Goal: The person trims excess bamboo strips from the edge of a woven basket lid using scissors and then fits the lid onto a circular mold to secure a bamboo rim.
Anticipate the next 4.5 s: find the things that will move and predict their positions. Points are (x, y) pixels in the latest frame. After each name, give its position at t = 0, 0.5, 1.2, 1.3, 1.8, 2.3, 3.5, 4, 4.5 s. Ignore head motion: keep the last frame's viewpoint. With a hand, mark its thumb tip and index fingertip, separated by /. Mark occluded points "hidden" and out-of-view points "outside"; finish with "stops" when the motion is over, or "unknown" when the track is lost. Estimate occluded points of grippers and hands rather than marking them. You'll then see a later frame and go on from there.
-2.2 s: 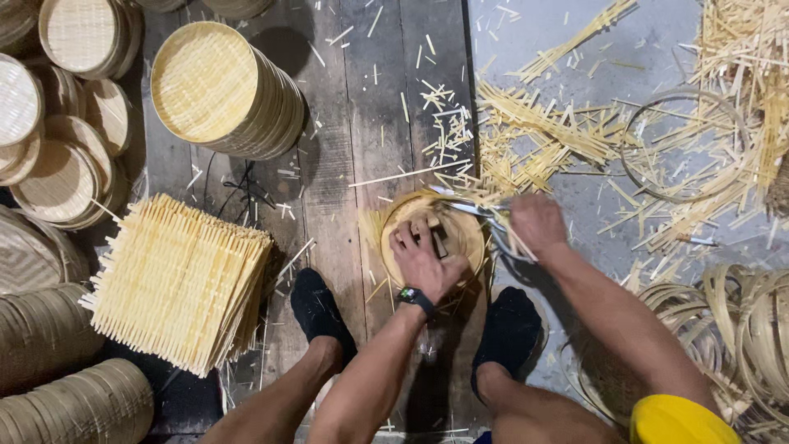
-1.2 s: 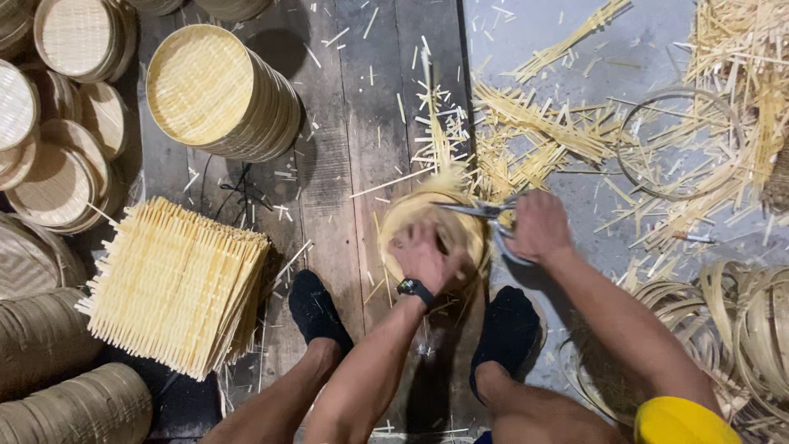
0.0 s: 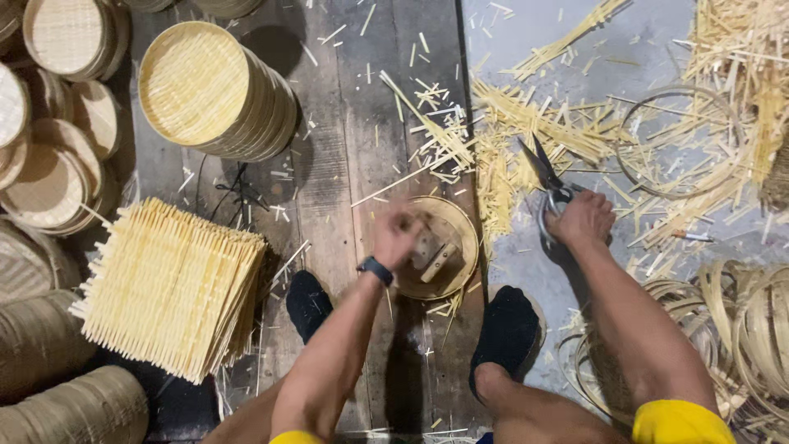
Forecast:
round wooden mold with handle: (432, 249) (445, 258) (440, 253) (440, 254) (434, 242) (458, 236) (518, 264) (521, 267) (502, 265)
round woven bamboo lid: (429, 248) (444, 259) (439, 254) (440, 255) (433, 242) (446, 218) (397, 205) (184, 73) (196, 86)
left hand: (424, 216)/(426, 214) (439, 205)/(428, 202) (395, 241)/(386, 238) (393, 238)/(388, 236) (407, 268)/(410, 263) (422, 227)/(423, 208) (415, 271)/(421, 244) (214, 135)/(220, 120) (223, 146)/(227, 124)
right hand: (547, 211)/(590, 192) (483, 233)/(491, 238) (487, 254)/(487, 257) (489, 254)/(486, 257) (471, 267)/(472, 272) (448, 251)/(486, 223) (561, 278)/(540, 252) (554, 279)/(542, 258) (532, 276)/(519, 256)

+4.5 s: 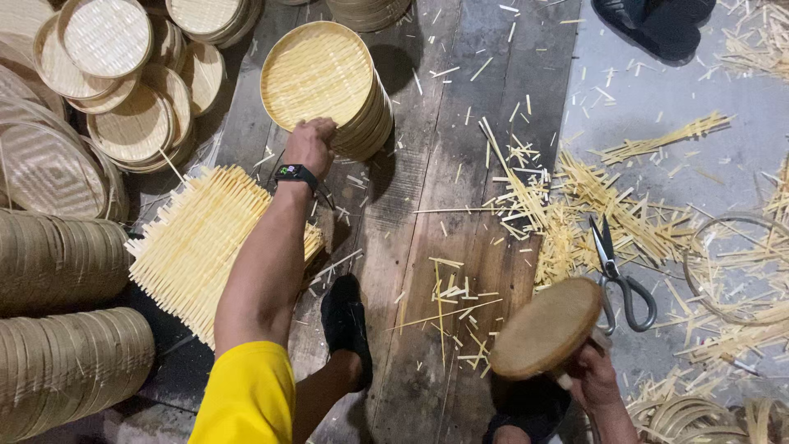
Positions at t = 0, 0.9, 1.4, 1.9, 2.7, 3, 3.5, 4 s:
round wooden mold with handle: (547, 328) (474, 275) (477, 272) hidden hidden hidden hidden hidden
woven bamboo mat / lid: (207, 250) (207, 250) (211, 238) (481, 289) (489, 284) stops
thin bamboo ring: (743, 268) (743, 268) (743, 268) (743, 268) (743, 268) (737, 268) (592, 260) (530, 282)
left hand: (325, 138)/(336, 120) (296, 244)/(269, 225) (213, 226)/(228, 245) (468, 353)/(492, 343) (420, 268)/(398, 252) (376, 257)/(358, 245) (498, 209)/(528, 219) (439, 244)/(446, 271)
right hand: (579, 348)/(566, 324) (520, 304)/(511, 300) (535, 318)/(521, 316) (528, 302)/(528, 291) (680, 290)/(693, 288) (709, 299)/(711, 298) (731, 312)/(707, 307) (657, 264)/(630, 295)

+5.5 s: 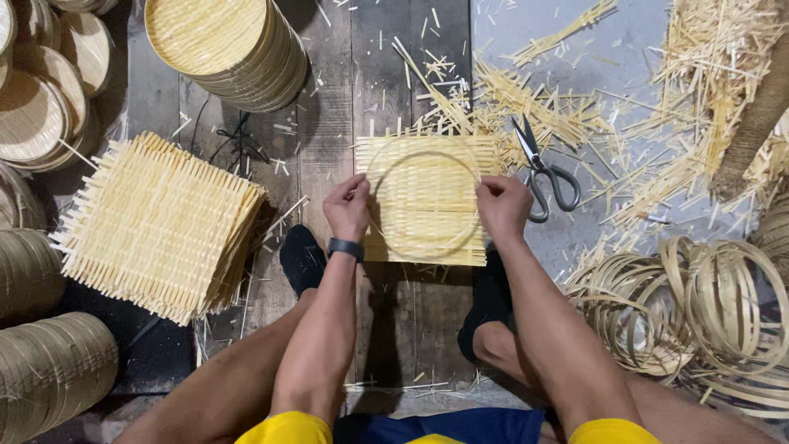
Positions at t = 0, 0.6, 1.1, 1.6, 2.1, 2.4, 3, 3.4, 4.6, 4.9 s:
large metal scissors: (536, 163) (536, 163) (536, 163) (536, 163) (536, 163) (536, 163) (536, 163) (536, 163) (518, 186) (489, 188)
woven bamboo mat / lid: (425, 199) (425, 199) (425, 199) (425, 199) (440, 178) (438, 179) (426, 194) (421, 195) stops
left hand: (365, 180)/(362, 173) (367, 186)/(367, 182) (370, 190)/(364, 185) (372, 194)/(369, 190) (426, 137)/(424, 133) (423, 139)/(420, 138) (422, 141)/(413, 151) (427, 163)/(417, 146) (428, 225)/(430, 175) (440, 215)/(407, 168)
right hand: (481, 185)/(485, 179) (473, 189)/(479, 183) (474, 191)/(480, 187) (473, 198)/(480, 192) (395, 245)/(400, 199) (395, 243)/(400, 202) (436, 135)/(445, 165) (496, 145)/(494, 143) (507, 218)/(519, 223) (469, 198)/(472, 207)

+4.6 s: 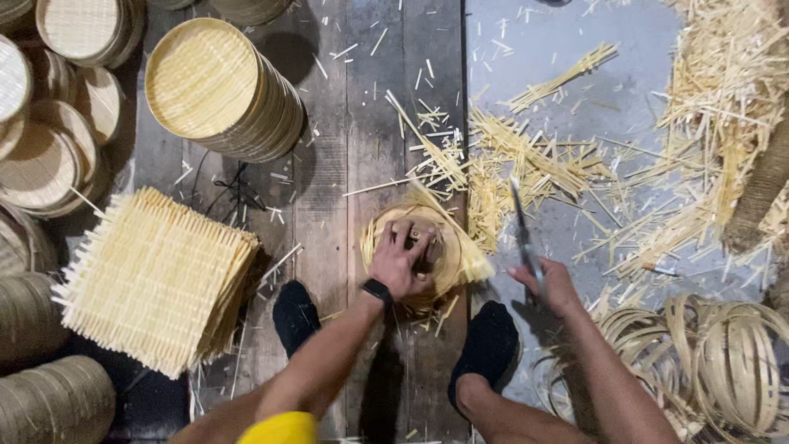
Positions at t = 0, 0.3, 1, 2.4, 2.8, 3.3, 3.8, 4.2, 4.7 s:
large metal scissors: (524, 241) (485, 253) (494, 266) (502, 238) (501, 235) (476, 229) stops
round wooden mold with handle: (419, 248) (419, 251) (431, 248) (439, 253) (440, 254) (436, 262) (427, 258) stops
left hand: (427, 279)/(430, 230) (439, 271)/(407, 222) (464, 254)/(418, 218) (453, 266)/(401, 223) (437, 280)/(421, 220) (412, 287)/(443, 229) (429, 276)/(415, 224) (430, 281)/(427, 219) (433, 280)/(430, 237)
right hand: (513, 273)/(527, 278) (465, 261)/(470, 267) (500, 283)/(518, 268) (502, 255)/(527, 236) (509, 247)/(525, 237) (490, 242)/(505, 228) (493, 245)/(504, 242) (500, 246)/(503, 243) (504, 241)/(511, 230)

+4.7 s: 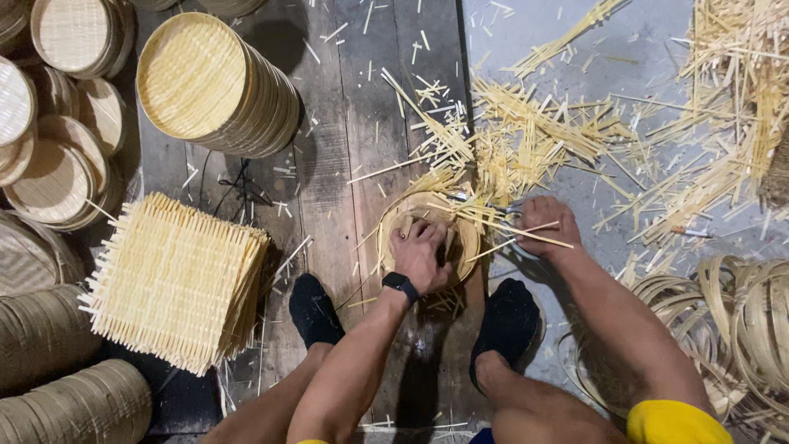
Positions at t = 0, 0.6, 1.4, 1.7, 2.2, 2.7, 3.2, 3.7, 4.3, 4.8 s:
large metal scissors: (496, 211) (498, 214) (550, 224) (552, 262) (568, 217) (571, 211) (562, 222) (554, 208) stops
round wooden mold with handle: (430, 242) (431, 248) (431, 249) (435, 247) (445, 250) (458, 250) (458, 250) (453, 251) (447, 251) (441, 244)
woven bamboo mat / lid: (429, 242) (430, 248) (430, 250) (432, 249) (439, 251) (451, 252) (451, 252) (451, 254) (447, 252) (443, 246)
pile of bamboo offcuts: (526, 133) (526, 133) (526, 133) (526, 133) (527, 147) (663, 21) stops
left hand: (446, 267)/(440, 224) (430, 282)/(452, 255) (445, 276)/(442, 222) (447, 274)/(444, 224) (450, 274)/(447, 226) (418, 171)/(382, 140) (535, 150)/(514, 114) (444, 204)/(436, 202) (396, 234)/(390, 235) (394, 243)/(400, 241)
right hand: (519, 221)/(526, 209) (512, 213)/(519, 215) (541, 233)/(549, 250) (556, 279)/(565, 280) (563, 183)/(590, 187) (564, 234)/(578, 231) (553, 258)/(578, 240) (486, 239)/(491, 237) (489, 262)/(489, 265) (492, 259)/(484, 263)

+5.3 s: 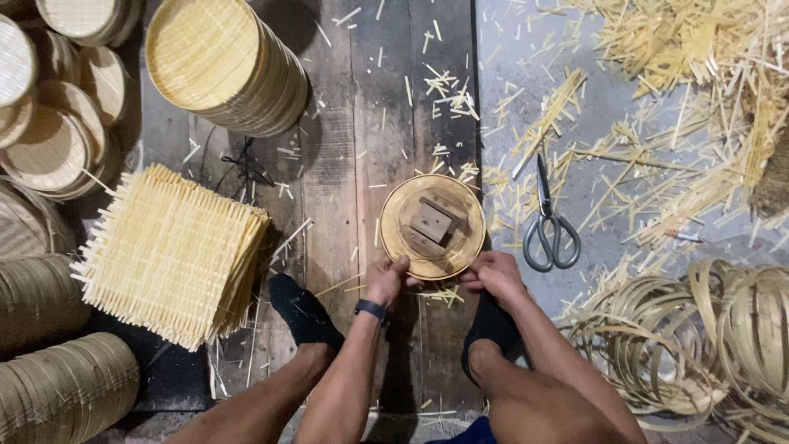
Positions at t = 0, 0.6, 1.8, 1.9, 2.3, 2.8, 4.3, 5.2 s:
round wooden mold with handle: (433, 226) (456, 231) (494, 244) (492, 247) (492, 248) (494, 249) (465, 225) (426, 213)
woven bamboo mat / lid: (433, 227) (442, 216) (351, 111) (260, 47) (197, 36) (197, 34) (199, 42) (199, 42)
square woven bamboo mat: (169, 255) (169, 255) (169, 255) (169, 255) (169, 255) (169, 255) (169, 255) (140, 247)
left hand: (406, 258)/(410, 258) (411, 206)/(418, 213) (343, 177)/(352, 162) (274, 131)/(288, 106) (233, 106)/(236, 77) (236, 109)/(235, 79) (215, 245)/(201, 233) (163, 266)/(152, 258)
right hand: (468, 255)/(474, 261) (435, 258)/(479, 214) (531, 265)/(522, 236) (527, 268)/(520, 239) (528, 266)/(524, 242) (529, 266)/(527, 243) (498, 239)/(496, 233) (499, 254)/(487, 254)

